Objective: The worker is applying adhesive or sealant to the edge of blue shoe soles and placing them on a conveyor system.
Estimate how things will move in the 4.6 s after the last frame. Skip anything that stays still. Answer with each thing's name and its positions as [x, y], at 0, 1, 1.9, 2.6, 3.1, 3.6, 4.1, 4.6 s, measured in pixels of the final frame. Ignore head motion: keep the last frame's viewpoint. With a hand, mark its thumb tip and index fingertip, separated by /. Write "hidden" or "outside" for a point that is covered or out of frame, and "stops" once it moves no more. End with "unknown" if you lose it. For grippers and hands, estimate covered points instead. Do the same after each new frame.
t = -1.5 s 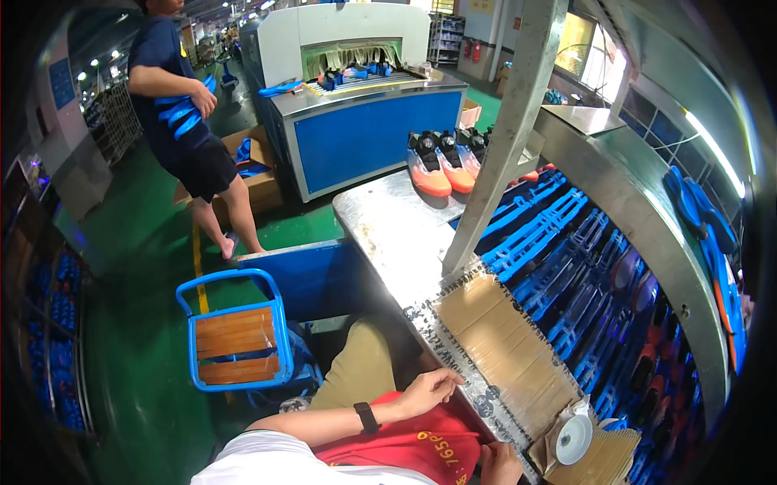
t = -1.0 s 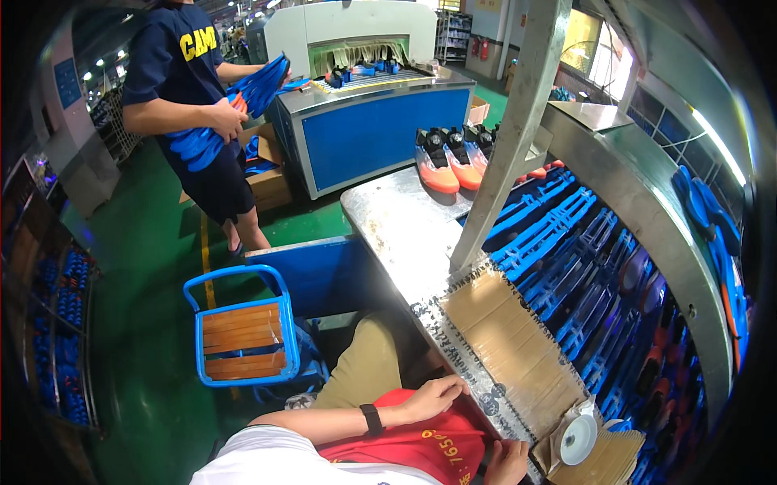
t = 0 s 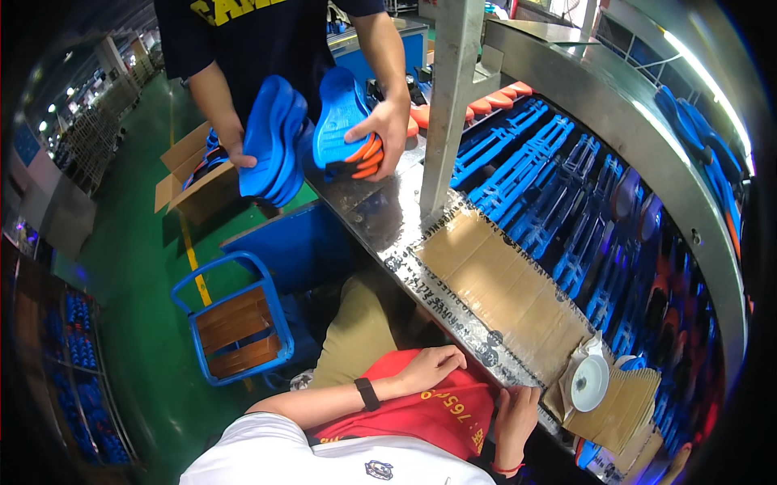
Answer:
blue shoe sole 1: hidden [355, 157] [359, 160] [483, 284] [557, 296] [556, 297] [563, 298] [567, 292]
blue shoe sole 4: hidden [373, 181] [382, 177] [497, 302] [554, 314] stops
left hand: [462, 358]/[462, 363] [442, 343]/[447, 348] [344, 204]/[349, 204] [430, 345]/[435, 328] [513, 344]/[512, 328] [491, 339]/[492, 313] [506, 326]/[508, 304] [518, 348]/[526, 303]
right hand: [506, 394]/[513, 394] [506, 392]/[514, 393] [502, 396]/[510, 398] [504, 401]/[511, 403] [518, 420]/[525, 423] [611, 450]/[617, 446] [617, 449]/[620, 447] [599, 401]/[603, 403]

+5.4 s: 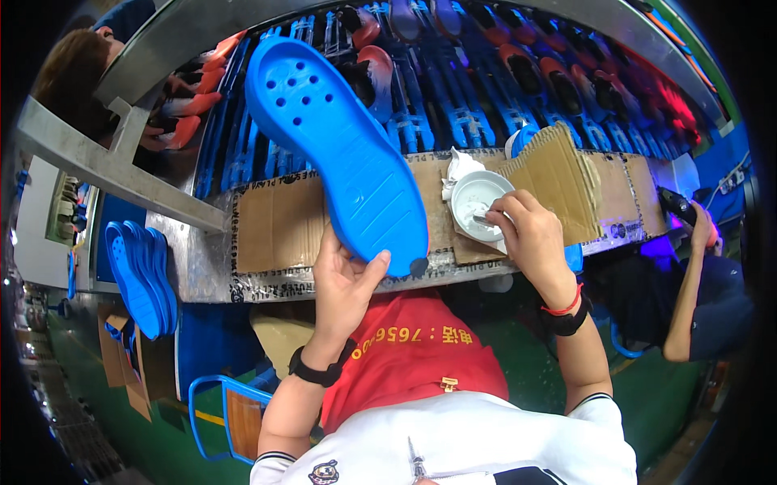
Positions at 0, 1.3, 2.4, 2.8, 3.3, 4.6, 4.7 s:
blue shoe sole 1: [346, 158] [374, 124] hidden hidden hidden hidden hidden
blue shoe sole 2: [351, 191] [351, 191] [351, 191] [343, 183] [309, 164] [383, 135] [384, 132]
small glue brush: [486, 219] [442, 250] [484, 235] [467, 236] [468, 242] [431, 263] [432, 261]
left hand: [386, 254]/[355, 208] [404, 257]/[364, 212] [331, 23]/outside [348, 247]/[333, 230] [332, 248]/[316, 213] [394, 263]/[356, 220] [395, 263]/[357, 220]
right hand: [494, 215]/[499, 213] [460, 253]/[467, 242] [492, 239]/[499, 236] [475, 245]/[481, 238] [479, 249]/[485, 244] [446, 269]/[455, 258] [447, 268]/[456, 257]

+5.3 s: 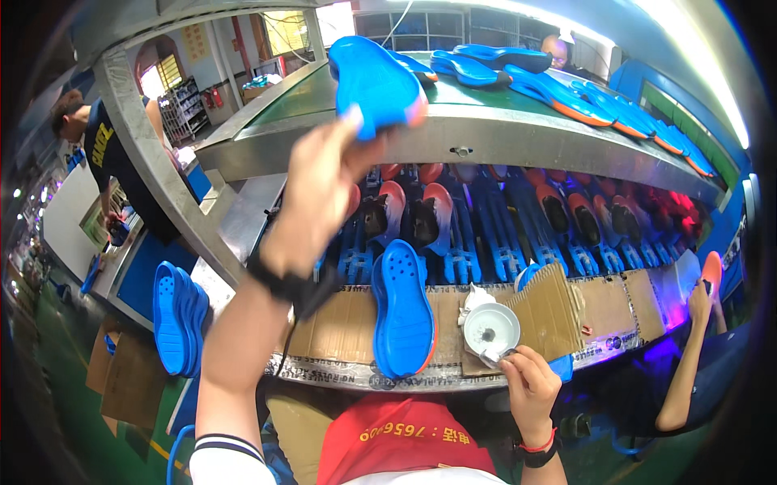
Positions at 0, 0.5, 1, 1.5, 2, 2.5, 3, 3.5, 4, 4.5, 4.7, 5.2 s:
blue shoe sole 2: [376, 87] [362, 69] stops
blue shoe sole 5: [171, 319] [171, 319] [173, 318] [193, 368] [268, 309] [274, 310] [328, 312] [383, 272] [396, 268] [409, 273] [413, 270] [472, 171]
blue shoe sole 8: [194, 319] [194, 319] [195, 313] [234, 360] [300, 313] [306, 323] stops
small glue brush: [494, 359] [480, 359] [471, 362] [462, 363] [472, 351] [486, 334] [482, 332] [486, 332] [450, 361] [450, 362] [456, 352] [521, 342]
left hand: [355, 119]/[357, 115] [200, 303]/[190, 293] [165, 340]/[180, 344] [217, 409]/[219, 397] [271, 350]/[275, 347] [240, 327]/[244, 332] [346, 372]/[333, 341] [414, 350]/[398, 324] [424, 353]/[406, 333] [425, 360]/[407, 340] [427, 355]/[408, 336] [463, 215]/[437, 166]
right hand: [505, 365]/[512, 360] [494, 363]/[496, 359] [485, 366]/[488, 363] [476, 367]/[480, 362] [483, 354]/[488, 349] [494, 339]/[498, 334] [489, 330]/[492, 329] [496, 333]/[499, 330] [465, 362]/[470, 355] [462, 366]/[468, 358] [467, 358]/[473, 350] [534, 347]/[539, 342]

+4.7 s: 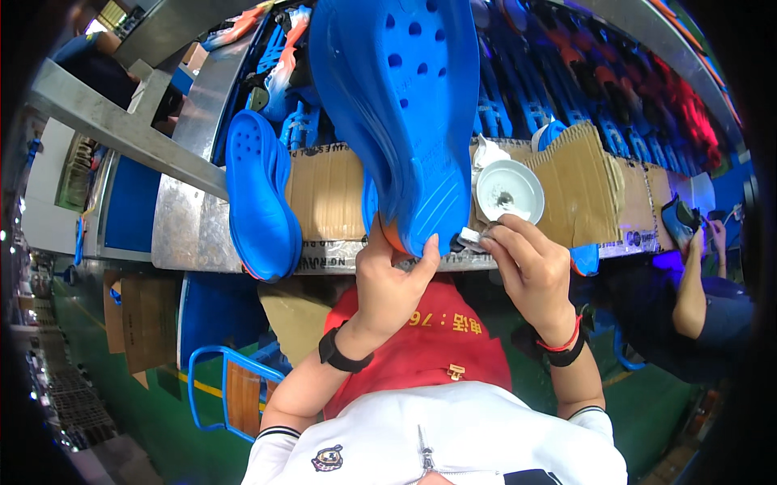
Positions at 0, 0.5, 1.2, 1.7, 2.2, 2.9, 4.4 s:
blue shoe sole 5: [409, 121] outside outside outside hidden hidden hidden
blue shoe sole 6: [260, 196] [260, 196] [260, 196] [260, 196] [260, 196] [244, 200] [354, 139]
small glue brush: [474, 236] [557, 231] [547, 228] [521, 228] [497, 237] [487, 245] [443, 256]
left hand: [435, 240]/[408, 213] [501, 13]/outside outside outside [248, 242]/[219, 230] [237, 241]/[245, 218] [404, 263]/[366, 232]
right hand: [488, 245]/[497, 235] [572, 240]/[579, 236] [562, 237]/[570, 232] [539, 238]/[546, 230] [514, 243]/[520, 235] [501, 251]/[508, 242] [459, 264]/[467, 253]

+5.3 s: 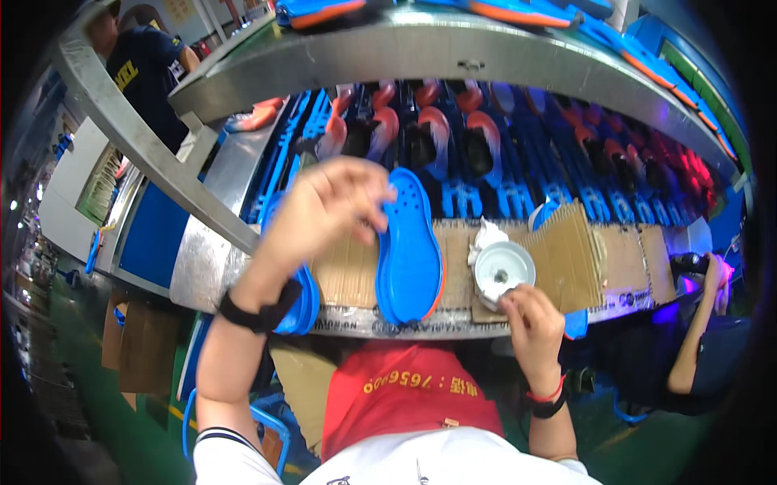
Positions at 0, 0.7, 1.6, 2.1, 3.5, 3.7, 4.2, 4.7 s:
blue shoe sole 3: [409, 249] [411, 249] [398, 209] [422, 211] [350, 2] stops
blue shoe sole 7: [294, 297] [294, 297] [294, 297] [294, 297] [294, 297] [294, 297] [267, 262] [358, 230]
small glue brush: [495, 299] [489, 279] [452, 319] [453, 319] [499, 311] [490, 309] [475, 316] [437, 326]
left hand: [376, 191]/[380, 179] [382, 279]/[372, 268] [418, 311]/[392, 266] [420, 314]/[396, 269] [294, 127]/[288, 107] [266, 292]/[238, 278] [269, 304]/[273, 283] [395, 324]/[377, 300]
right hand: [507, 304]/[513, 299] [500, 282]/[504, 281] [467, 325]/[473, 317] [468, 324]/[475, 316] [512, 317]/[519, 310] [502, 316]/[508, 310] [489, 320]/[494, 315] [452, 333]/[459, 325]

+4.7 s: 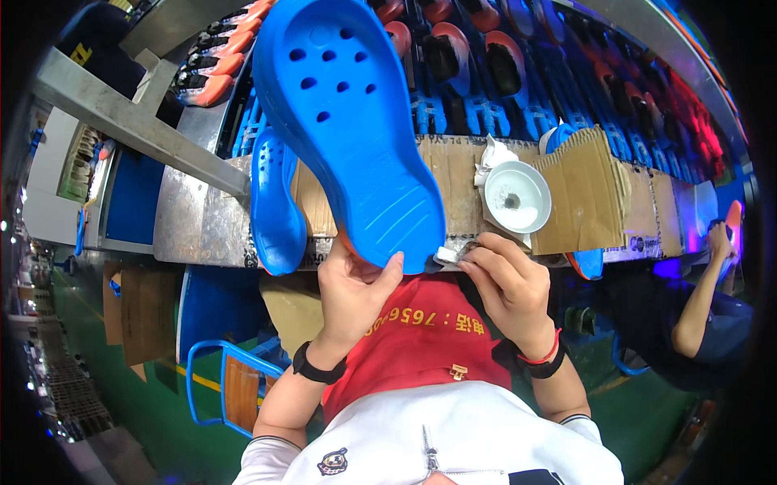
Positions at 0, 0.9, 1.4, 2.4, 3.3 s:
blue shoe sole 4: [397, 176] [397, 176] [397, 176] [395, 173] [398, 124]
blue shoe sole 7: [354, 133] [381, 122] outside hidden hidden
small glue brush: [450, 256] [450, 249] [502, 241] [512, 212] [508, 227]
left hand: [400, 253]/[379, 225] [405, 251]/[383, 223] outside [381, 222]/[386, 208] [429, 237]/[405, 193]
right hand: [467, 265]/[476, 256] [465, 259]/[473, 248] [516, 250]/[525, 246] [522, 215]/[527, 211] [526, 228]/[532, 222]

